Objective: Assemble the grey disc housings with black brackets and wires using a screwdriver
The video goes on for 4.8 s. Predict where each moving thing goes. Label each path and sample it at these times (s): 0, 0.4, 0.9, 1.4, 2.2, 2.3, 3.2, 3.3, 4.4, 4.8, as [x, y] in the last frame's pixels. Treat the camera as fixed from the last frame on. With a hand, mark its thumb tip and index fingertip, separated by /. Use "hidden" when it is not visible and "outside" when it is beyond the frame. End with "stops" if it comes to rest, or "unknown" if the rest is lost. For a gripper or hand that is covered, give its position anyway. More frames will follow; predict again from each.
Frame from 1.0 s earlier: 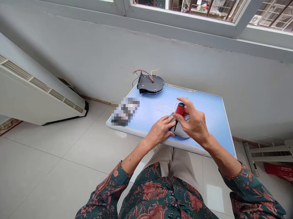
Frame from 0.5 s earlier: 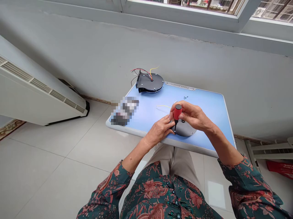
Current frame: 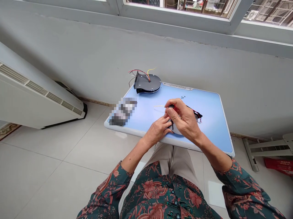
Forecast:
red-handled screwdriver: [172, 119] [174, 116] [177, 112] [172, 122] [177, 116] [178, 114] [180, 118] [181, 118] [181, 113] [184, 115]
left hand: [171, 127]/[175, 124] [170, 127]/[172, 128] [173, 129]/[178, 123] [170, 128]/[173, 125] [173, 129]/[177, 123] [174, 131]/[177, 122] [176, 127]/[174, 130] stops
right hand: [167, 109]/[166, 109] [166, 101]/[171, 113] [175, 99]/[176, 103] [166, 115]/[171, 127] [174, 107]/[173, 108] [179, 105]/[177, 106] [176, 112]/[176, 111] [182, 109]/[175, 108] [181, 110]/[177, 105] [179, 113]/[175, 106]

